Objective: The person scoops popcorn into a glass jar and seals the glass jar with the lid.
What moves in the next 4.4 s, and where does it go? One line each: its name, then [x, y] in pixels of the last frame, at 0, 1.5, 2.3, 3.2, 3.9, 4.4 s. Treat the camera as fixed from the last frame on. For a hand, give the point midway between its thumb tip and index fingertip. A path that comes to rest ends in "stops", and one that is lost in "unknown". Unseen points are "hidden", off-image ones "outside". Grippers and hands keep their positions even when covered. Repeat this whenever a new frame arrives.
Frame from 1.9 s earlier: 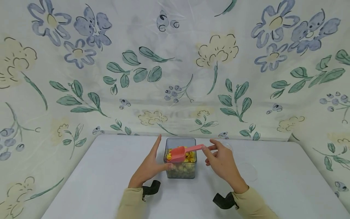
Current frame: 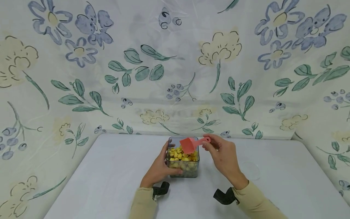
right hand: [193, 139] [178, 140] [176, 138] [182, 142] [189, 143] [190, 144]

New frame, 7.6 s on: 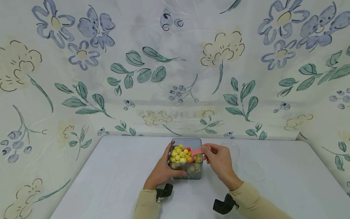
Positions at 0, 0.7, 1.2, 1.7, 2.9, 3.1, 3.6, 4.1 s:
right hand: [193, 146] [194, 146] [198, 147] [197, 145] [194, 147] [196, 148] [201, 149] [204, 149]

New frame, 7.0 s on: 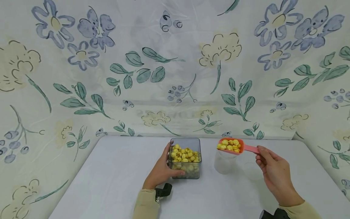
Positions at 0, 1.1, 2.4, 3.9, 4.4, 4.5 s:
pink plastic scoop: [240, 147] [250, 148] [252, 146] [230, 143] [219, 143] [217, 143]
right hand: [250, 145] [260, 145] [259, 140] [238, 137] [227, 137] [224, 137]

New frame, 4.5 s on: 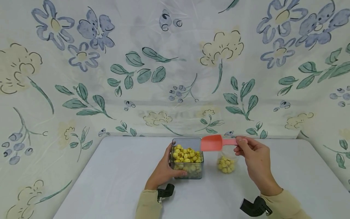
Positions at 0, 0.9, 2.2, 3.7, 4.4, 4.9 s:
pink plastic scoop: [219, 143] [203, 145] [192, 150] stops
right hand: [226, 137] [205, 137] [187, 142] [191, 141] [189, 142] [192, 141]

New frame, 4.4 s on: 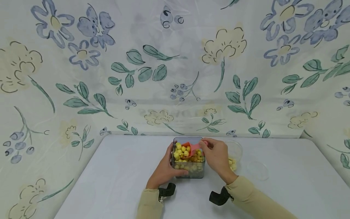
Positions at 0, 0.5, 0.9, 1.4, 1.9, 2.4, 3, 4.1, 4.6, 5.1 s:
pink plastic scoop: [192, 148] [193, 148] [192, 150] [191, 150] [192, 149] [193, 149] [198, 149] [207, 148] [214, 147] [224, 145]
right hand: [190, 141] [194, 140] [193, 142] [193, 143] [195, 142] [198, 143] [202, 145] [213, 143] [222, 142] [231, 140]

